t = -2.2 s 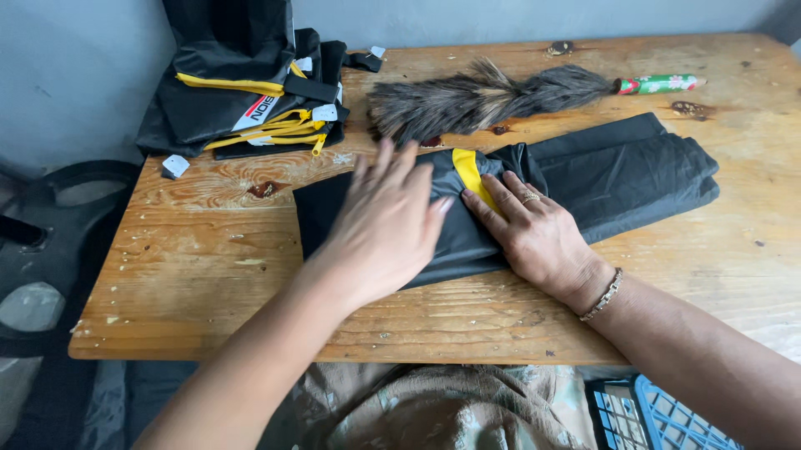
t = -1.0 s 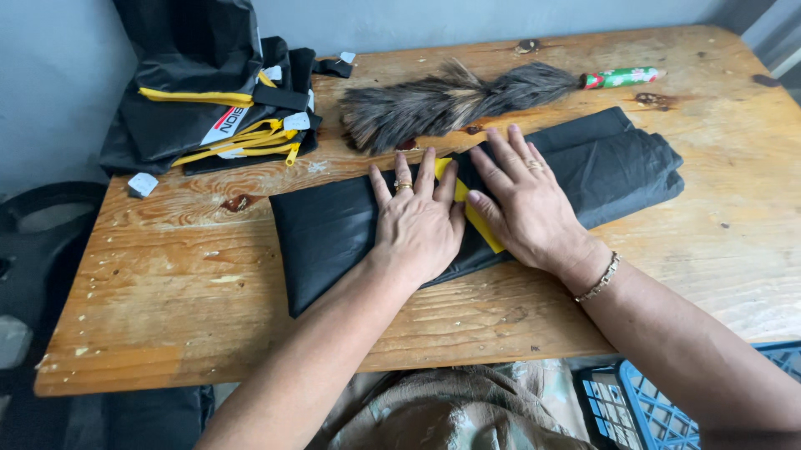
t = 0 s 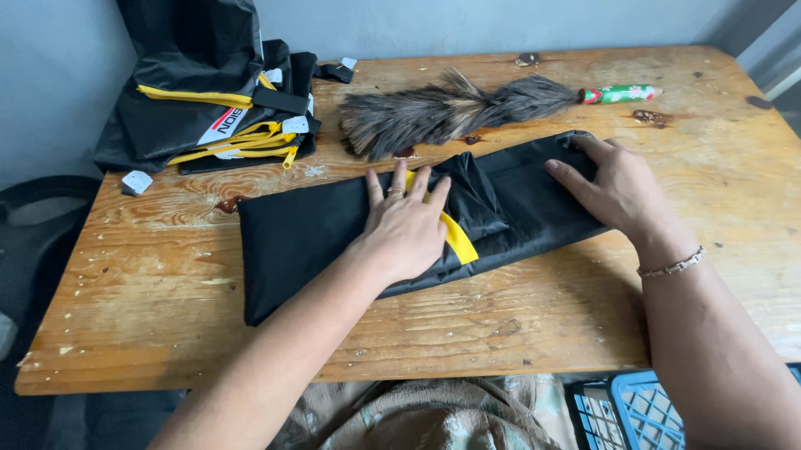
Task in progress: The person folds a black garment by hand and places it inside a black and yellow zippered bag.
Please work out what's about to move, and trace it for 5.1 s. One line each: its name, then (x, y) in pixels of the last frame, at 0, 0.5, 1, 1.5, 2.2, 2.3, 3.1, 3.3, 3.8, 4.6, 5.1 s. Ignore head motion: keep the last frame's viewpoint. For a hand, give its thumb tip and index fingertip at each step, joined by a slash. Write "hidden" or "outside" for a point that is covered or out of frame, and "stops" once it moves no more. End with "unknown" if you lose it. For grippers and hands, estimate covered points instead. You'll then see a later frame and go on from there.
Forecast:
black garment with yellow stripe: (441, 222) (427, 219) (429, 222) (430, 209) (446, 202) (439, 202) (371, 234) (365, 237) (365, 234) (369, 229) (373, 237)
left hand: (444, 215)/(447, 177) (463, 226)/(427, 178) (455, 234)/(455, 188) (455, 224)/(456, 171) (476, 239)/(475, 184) (477, 241)/(475, 191) (403, 126)/(424, 131) (342, 117)/(393, 128) (368, 149)/(370, 152) (391, 232)/(398, 208) (397, 200)/(405, 192)
right hand: (550, 164)/(572, 137) (524, 265)/(487, 203) (538, 222)/(511, 184) (511, 177)/(620, 112) (517, 212)/(516, 193) (516, 222)/(512, 214) (477, 268)/(409, 210) (471, 277)/(405, 209) (451, 262)/(449, 173) (403, 186)/(408, 136) (441, 144)/(440, 170)

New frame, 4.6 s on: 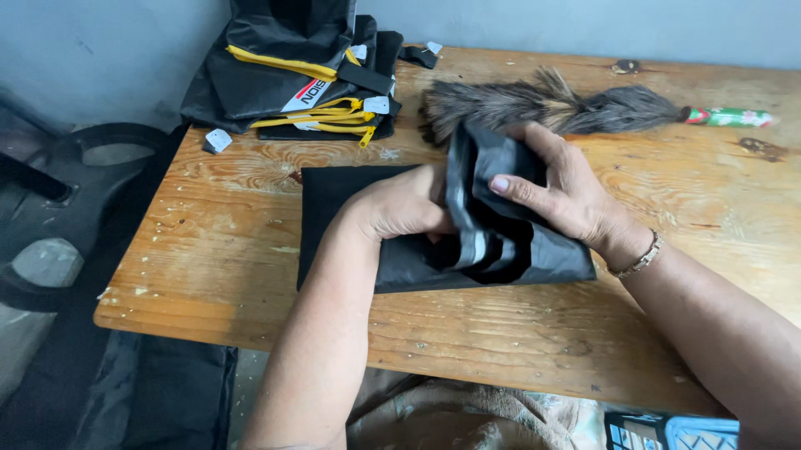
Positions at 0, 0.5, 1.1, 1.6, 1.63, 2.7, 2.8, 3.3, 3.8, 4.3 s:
black garment with yellow stripe: (444, 225) (444, 233) (451, 237) (444, 244) (445, 244) (451, 243) (450, 243) (443, 249) (442, 250) (450, 247)
left hand: (469, 231)/(477, 208) (477, 199)/(485, 193) (479, 242)/(494, 195) (482, 223)/(488, 196) (482, 222)/(487, 194) (484, 205)/(485, 177) (486, 197)/(484, 174) (489, 152)/(474, 137) (474, 173)/(473, 175) (454, 177)/(464, 185)
right hand: (490, 186)/(498, 135) (535, 149)/(526, 175) (500, 181)/(518, 208) (496, 200)/(489, 216) (494, 197)/(486, 214) (498, 159)/(502, 183) (481, 161)/(496, 182) (464, 177)/(505, 180) (476, 202)/(502, 176) (539, 313)/(517, 212)

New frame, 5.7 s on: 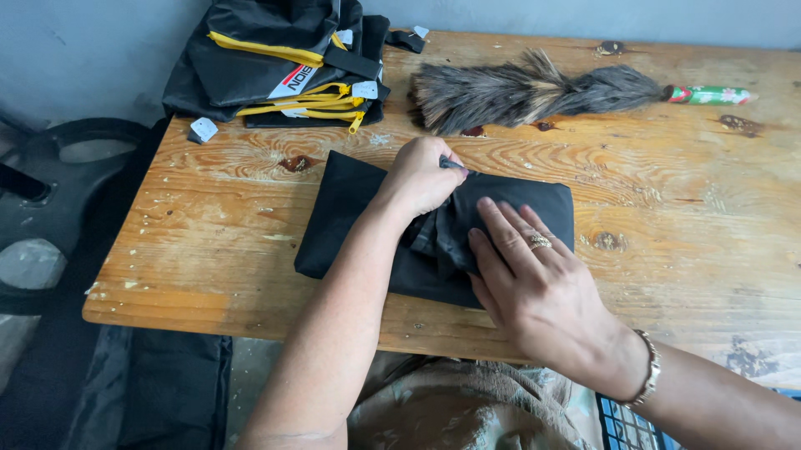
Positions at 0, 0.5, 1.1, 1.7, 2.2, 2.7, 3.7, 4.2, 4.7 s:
left hand: (463, 173)/(460, 182) (457, 171)/(463, 173) (454, 178)/(474, 160) (503, 234)/(473, 178) (472, 261)/(469, 186) (466, 234)/(471, 186) (460, 254)/(432, 137) (461, 251)/(438, 140) (462, 250)/(446, 148)
right hand: (471, 273)/(475, 234) (435, 270)/(449, 278) (428, 306)/(445, 225) (431, 304)/(445, 223) (482, 325)/(498, 213) (470, 307)/(474, 256) (497, 220)/(509, 197) (450, 177)/(442, 152) (457, 207)/(467, 200)

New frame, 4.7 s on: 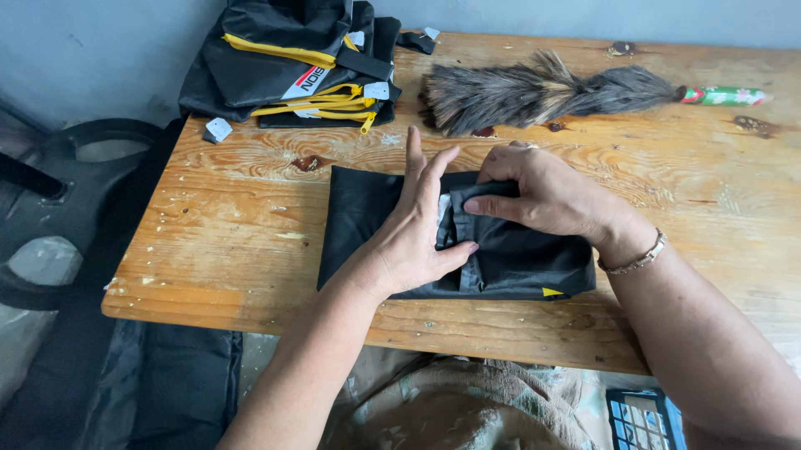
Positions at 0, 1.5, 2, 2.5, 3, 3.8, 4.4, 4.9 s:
black garment with yellow stripe: (457, 233) (463, 233) (465, 233) (460, 233) (458, 232) (458, 232) (458, 232) (477, 221)
left hand: (473, 250)/(458, 149) (501, 244)/(477, 202) (506, 253)/(478, 195) (471, 266)/(496, 193) (452, 250)/(485, 196) (452, 241)/(470, 195) (456, 244)/(468, 204) (468, 238)/(476, 199)
right hand: (469, 208)/(479, 201) (581, 231)/(597, 188) (553, 283)/(560, 242) (557, 287)/(550, 236) (529, 286)/(532, 230) (496, 265)/(482, 235) (550, 231)/(577, 179) (552, 234)/(567, 193)

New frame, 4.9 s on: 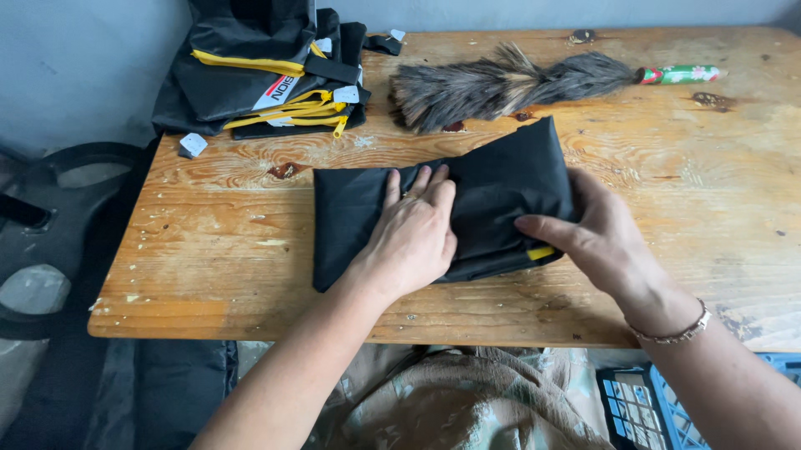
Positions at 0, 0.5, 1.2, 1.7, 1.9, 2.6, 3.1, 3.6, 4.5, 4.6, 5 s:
black garment with yellow stripe: (451, 215) (494, 194) (487, 195) (438, 202) (434, 206) (432, 209) (488, 187) (509, 170) (503, 191) (506, 198) (508, 202)
left hand: (444, 232)/(449, 194) (498, 218)/(489, 167) (492, 213)/(492, 200) (403, 113)/(419, 124) (416, 120)/(395, 132) (443, 154)/(415, 172) (485, 195)/(446, 123) (491, 233)/(437, 130) (491, 192)/(458, 125) (494, 188)/(457, 132) (491, 223)/(449, 143)
right hand: (520, 222)/(533, 181) (529, 207)/(601, 135) (513, 237)/(560, 154) (471, 263)/(454, 203) (466, 260)/(433, 214) (468, 295)/(422, 239) (508, 244)/(489, 172) (518, 211)/(510, 165) (499, 133)/(504, 152) (505, 135)/(540, 161) (525, 128)/(540, 151)

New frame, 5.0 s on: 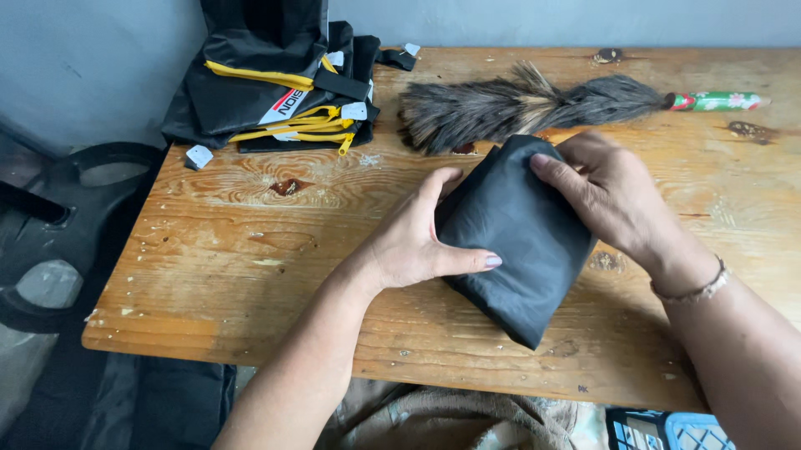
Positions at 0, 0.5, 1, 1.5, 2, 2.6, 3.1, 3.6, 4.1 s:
black garment with yellow stripe: (516, 238) (530, 264) (528, 259) (538, 255) (530, 263) (535, 266) (529, 258) stops
left hand: (493, 264)/(456, 171) (514, 279)/(479, 186) (475, 221)/(479, 205) (469, 244)/(487, 199) (499, 240)/(494, 201) (493, 218)/(466, 206) (471, 240)/(487, 189) (476, 233)/(493, 190) (453, 226)/(454, 215)
right hand: (538, 159)/(554, 183) (520, 197)/(548, 195) (543, 171)/(574, 192) (543, 174)/(586, 193) (529, 169)/(574, 191) (542, 153)/(542, 176) (547, 144)/(547, 169) stops

